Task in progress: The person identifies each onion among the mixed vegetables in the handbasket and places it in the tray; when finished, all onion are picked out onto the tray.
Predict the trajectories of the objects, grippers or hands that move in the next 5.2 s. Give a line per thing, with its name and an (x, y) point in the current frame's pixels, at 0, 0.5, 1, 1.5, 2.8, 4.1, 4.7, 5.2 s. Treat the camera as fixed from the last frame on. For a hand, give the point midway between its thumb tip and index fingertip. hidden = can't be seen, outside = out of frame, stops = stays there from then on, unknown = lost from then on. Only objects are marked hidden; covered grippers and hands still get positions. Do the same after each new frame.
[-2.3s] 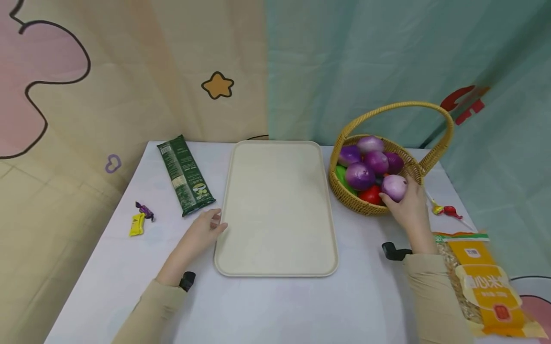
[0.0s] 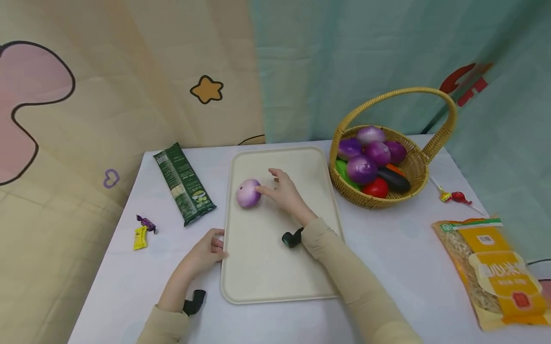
purple and white onion: (362, 169) (362, 169) (361, 169) (361, 171) (289, 187) (284, 189) stops
right hand: (261, 178) (322, 169) (366, 168) (362, 173) (287, 186) (374, 155) (379, 153) (378, 153)

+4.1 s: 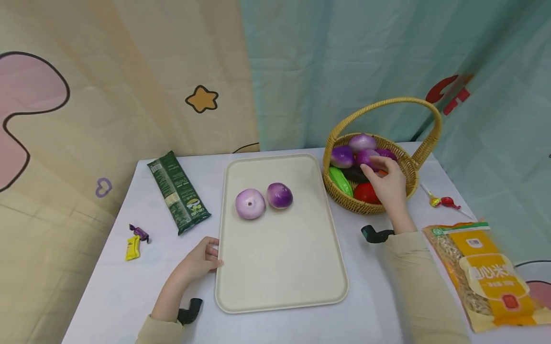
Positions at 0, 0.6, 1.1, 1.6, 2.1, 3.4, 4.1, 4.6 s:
magenta onion: (368, 159) (369, 160) (368, 161) (367, 163) (298, 205) (259, 237) stops
right hand: (365, 161) (371, 160) (369, 159) (367, 161) (298, 205) (268, 223) (348, 156) (345, 155)

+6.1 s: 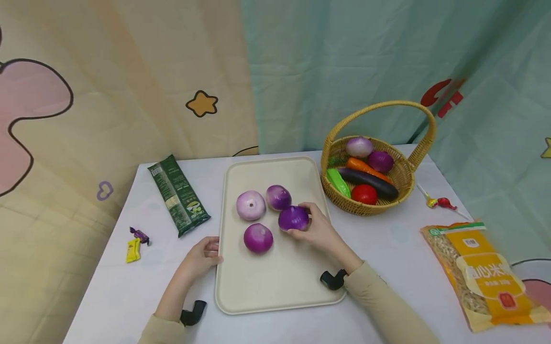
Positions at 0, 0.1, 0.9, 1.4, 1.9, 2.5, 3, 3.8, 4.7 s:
large light purple onion: (359, 147) (359, 147) (359, 147) (359, 147) (359, 147) (358, 145) (356, 145) (328, 203) (270, 264)
right hand: (292, 218) (290, 221) (295, 216) (342, 169) (369, 129) (357, 140) (357, 140) (329, 202) (268, 267)

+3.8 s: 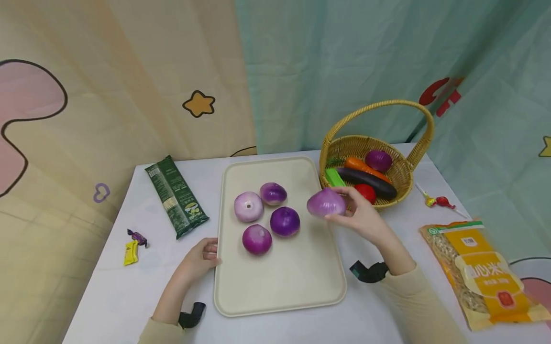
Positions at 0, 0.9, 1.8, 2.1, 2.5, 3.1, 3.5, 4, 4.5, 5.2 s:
large light purple onion: (326, 204) (269, 265) (265, 255) stops
deep magenta onion: (378, 161) (378, 161) (378, 161) (378, 161) (378, 161) (378, 161) (377, 160) (373, 155) (374, 154) (304, 236)
right hand: (327, 203) (267, 269) (267, 257) (281, 243) (346, 178) (391, 136) (383, 145) (375, 150) (376, 147) (303, 238)

